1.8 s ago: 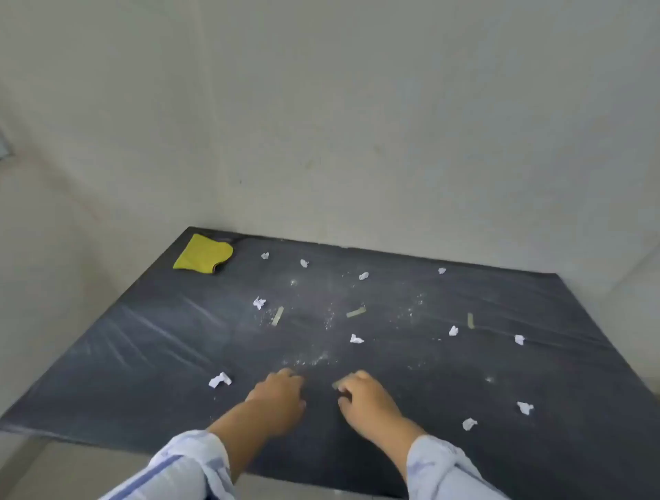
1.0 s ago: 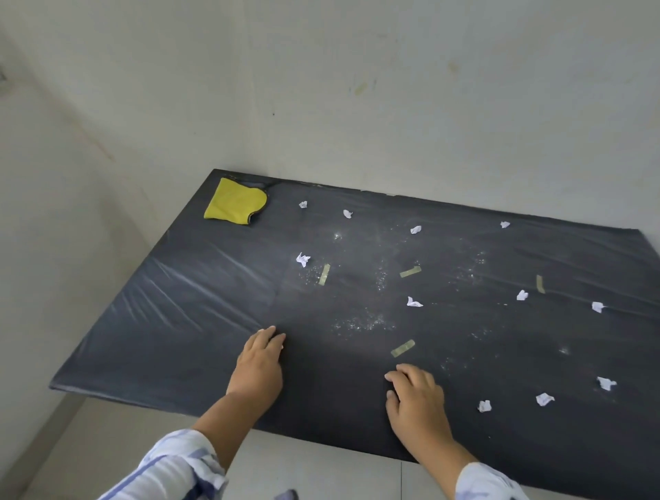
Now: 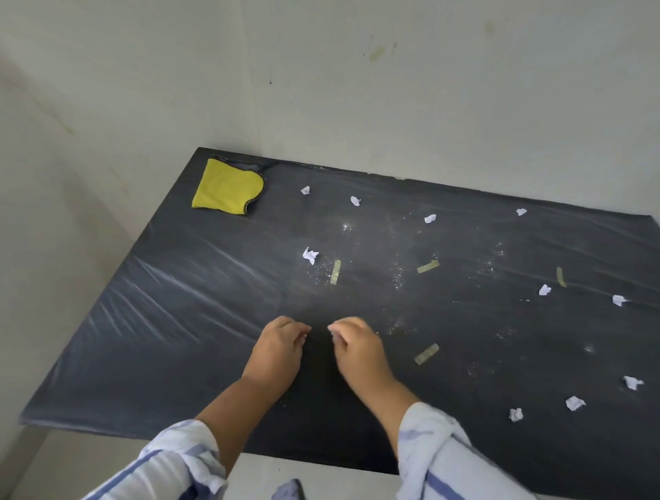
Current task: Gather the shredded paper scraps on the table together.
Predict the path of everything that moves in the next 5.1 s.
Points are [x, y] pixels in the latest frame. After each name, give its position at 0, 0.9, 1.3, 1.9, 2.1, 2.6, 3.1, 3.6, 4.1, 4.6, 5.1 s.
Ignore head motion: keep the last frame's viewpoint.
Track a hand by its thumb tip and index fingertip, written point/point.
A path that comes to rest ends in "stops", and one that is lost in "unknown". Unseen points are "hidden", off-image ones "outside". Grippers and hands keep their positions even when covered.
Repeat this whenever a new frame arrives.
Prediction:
crumpled white paper scrap: [332, 331] [320, 347] stops
crumpled white paper scrap: [355, 201] [355, 201] [355, 200] [332, 267] hidden hidden hidden hidden hidden hidden hidden
crumpled white paper scrap: [430, 219] [430, 219] [430, 219] [430, 219] [430, 219] [430, 219] [430, 219] [433, 217] [361, 222] hidden hidden
crumpled white paper scrap: [305, 191] [305, 191] [305, 191] [305, 191] [305, 191] [305, 191] [305, 191] [305, 191] [305, 191] [306, 233] [307, 289]
left hand: [298, 334]/[306, 324] [308, 256]/[312, 235] [305, 269]/[310, 252] [306, 274]/[309, 264] [307, 304]/[311, 293] [312, 311]/[319, 301] [342, 250]/[329, 230] [342, 246]/[326, 227] [327, 221]/[316, 207] [302, 200]/[307, 194] [305, 284]/[311, 277]
right hand: [340, 338]/[331, 332] [343, 283]/[341, 264] [352, 214]/[350, 194] [345, 268]/[334, 265] [338, 305]/[325, 308] [344, 322]/[333, 315] [390, 276]/[386, 264] [424, 226]/[424, 213] [369, 230]/[361, 223] [348, 231]/[341, 229] [331, 297]/[323, 291]

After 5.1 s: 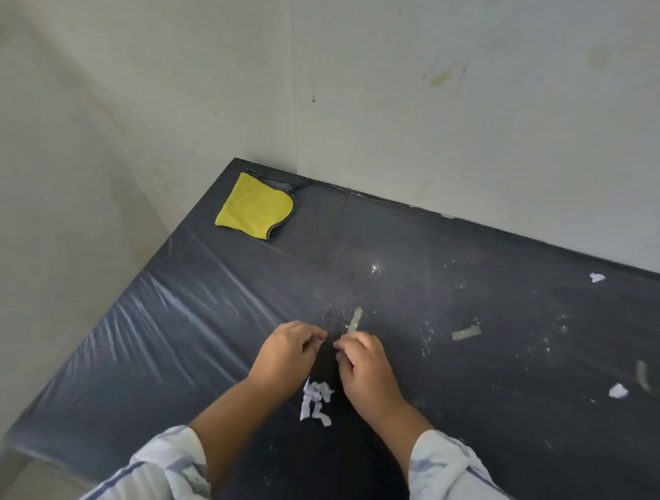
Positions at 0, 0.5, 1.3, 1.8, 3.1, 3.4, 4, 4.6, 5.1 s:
left hand: [316, 336]/[324, 327] [306, 410]/[323, 381] outside outside [314, 419]/[324, 387] [365, 456]/[387, 420] outside/[617, 487] [635, 437]/[634, 398] [612, 405]/[610, 396]
right hand: [343, 355]/[336, 345] [322, 411]/[321, 388] outside outside [350, 431]/[338, 396] [410, 468]/[408, 430] outside outside outside/[659, 497]

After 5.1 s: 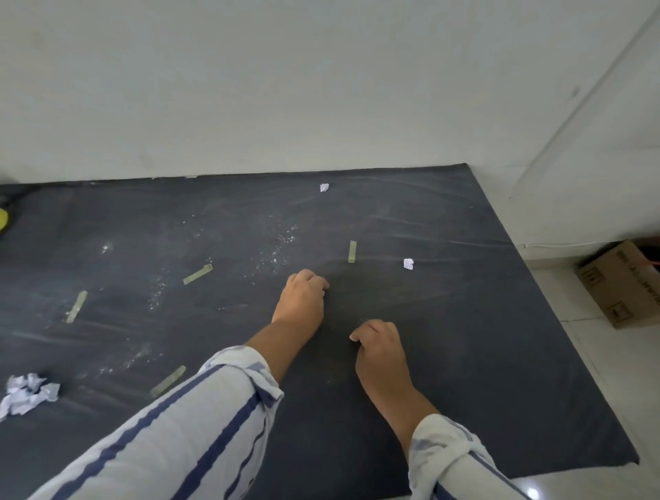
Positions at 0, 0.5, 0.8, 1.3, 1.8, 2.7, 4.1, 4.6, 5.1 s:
crumpled white paper scrap: [408, 264] [408, 264] [408, 264] [408, 264] [408, 264] [408, 264] [349, 250] [217, 286] hidden
crumpled white paper scrap: [324, 188] [324, 188] [324, 188] [324, 188] [324, 188] [324, 188] hidden [196, 292] hidden
left hand: [315, 284]/[323, 278] [142, 361]/[153, 350] [19, 388]/[29, 377] [16, 393]/[30, 374] [46, 368]/[51, 345] [332, 297]/[326, 269] [314, 213]/[319, 210] [191, 289]/[198, 281] outside
right hand: [370, 348]/[354, 338] [194, 355]/[177, 353] [66, 368]/[53, 370] [37, 378]/[38, 365] [102, 370]/[102, 348] [355, 310]/[356, 291] [360, 258]/[349, 252] [230, 289]/[215, 288] [35, 366]/[21, 371]

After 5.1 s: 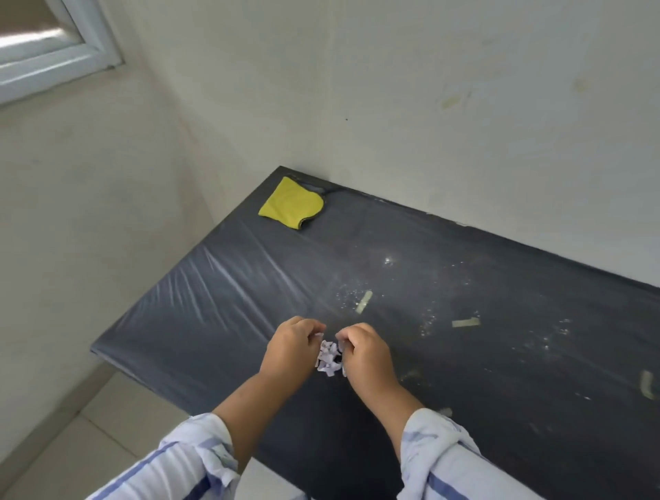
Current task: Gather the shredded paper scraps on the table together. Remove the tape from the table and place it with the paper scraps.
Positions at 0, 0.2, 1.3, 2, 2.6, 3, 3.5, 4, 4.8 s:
strip of beige tape: [364, 301] [364, 301] [364, 301] [364, 301] [364, 301] [364, 301] [363, 303] [363, 303] [346, 334]
left hand: [317, 331]/[323, 324] [314, 341]/[324, 337] [339, 297]/[341, 281] [346, 300]/[347, 278] [346, 301]/[347, 277] [346, 302]/[347, 278] [346, 302]/[347, 277] [346, 302]/[347, 277] [331, 297]/[340, 297]
right hand: [350, 343]/[339, 341] [341, 348]/[330, 341] [372, 329]/[366, 317] [372, 302]/[371, 293] [374, 297]/[374, 287] [373, 298]/[372, 289] [374, 295]/[369, 298] [375, 297]/[370, 298] [361, 325]/[355, 325]

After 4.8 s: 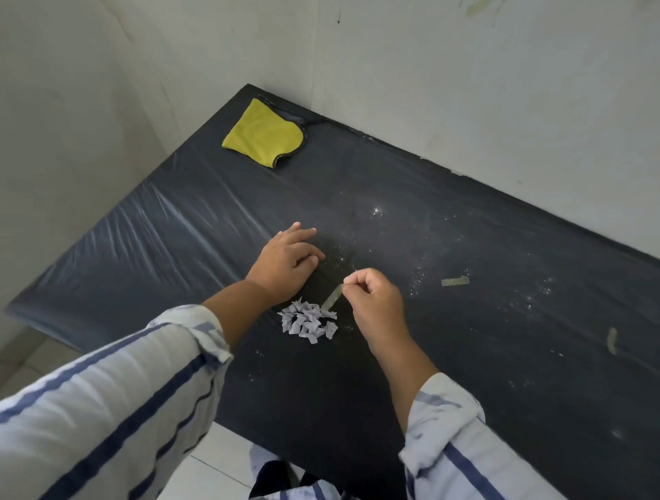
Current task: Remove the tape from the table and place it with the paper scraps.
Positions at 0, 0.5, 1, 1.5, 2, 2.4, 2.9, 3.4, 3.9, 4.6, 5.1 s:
strip of beige tape: [333, 297] [312, 302] [317, 322] [317, 321] [318, 319] [318, 318] [318, 320] stops
left hand: [314, 253]/[324, 253] [311, 299]/[307, 306] [307, 324]/[299, 342] [304, 316]/[293, 323] [306, 317]/[289, 319] [299, 317]/[294, 316] [323, 305]/[307, 300] [312, 307]/[317, 297] [398, 366]/[412, 349] [398, 377]/[427, 361] [407, 373]/[416, 362]
right hand: [349, 287]/[343, 287] [327, 301]/[322, 298] [324, 323]/[319, 325] [327, 316]/[321, 320] [325, 316]/[325, 321] [340, 315]/[328, 307] [334, 321]/[325, 307] [361, 331]/[356, 309] [440, 378]/[436, 354] [458, 389]/[456, 366] [460, 391]/[455, 365]

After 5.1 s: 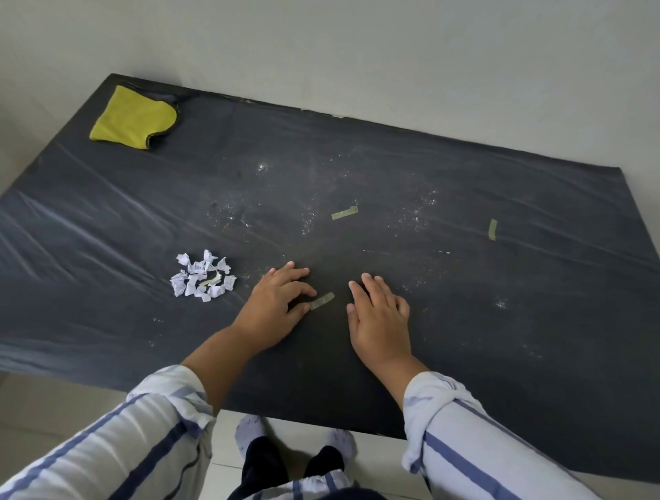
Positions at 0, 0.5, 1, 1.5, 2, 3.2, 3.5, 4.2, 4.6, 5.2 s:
strip of beige tape: [321, 301] [323, 300] [323, 291] [303, 266] [230, 273] [208, 270] [209, 273] [210, 280] stops
left hand: [306, 302]/[314, 291] [307, 303]/[313, 300] [313, 281]/[318, 279] [288, 263]/[293, 259] [215, 270]/[228, 268] [197, 273]/[193, 268] [197, 273]/[190, 263] [181, 255]/[198, 251] [174, 262]/[190, 251] [282, 260]/[292, 236]
right hand: [353, 304]/[353, 285] [352, 306]/[353, 285] [351, 303]/[351, 286] [328, 263]/[312, 276] [246, 267]/[242, 255] [216, 275]/[216, 264] [220, 275]/[222, 257] [258, 261]/[254, 254] [222, 266]/[227, 258] [306, 265]/[309, 253]

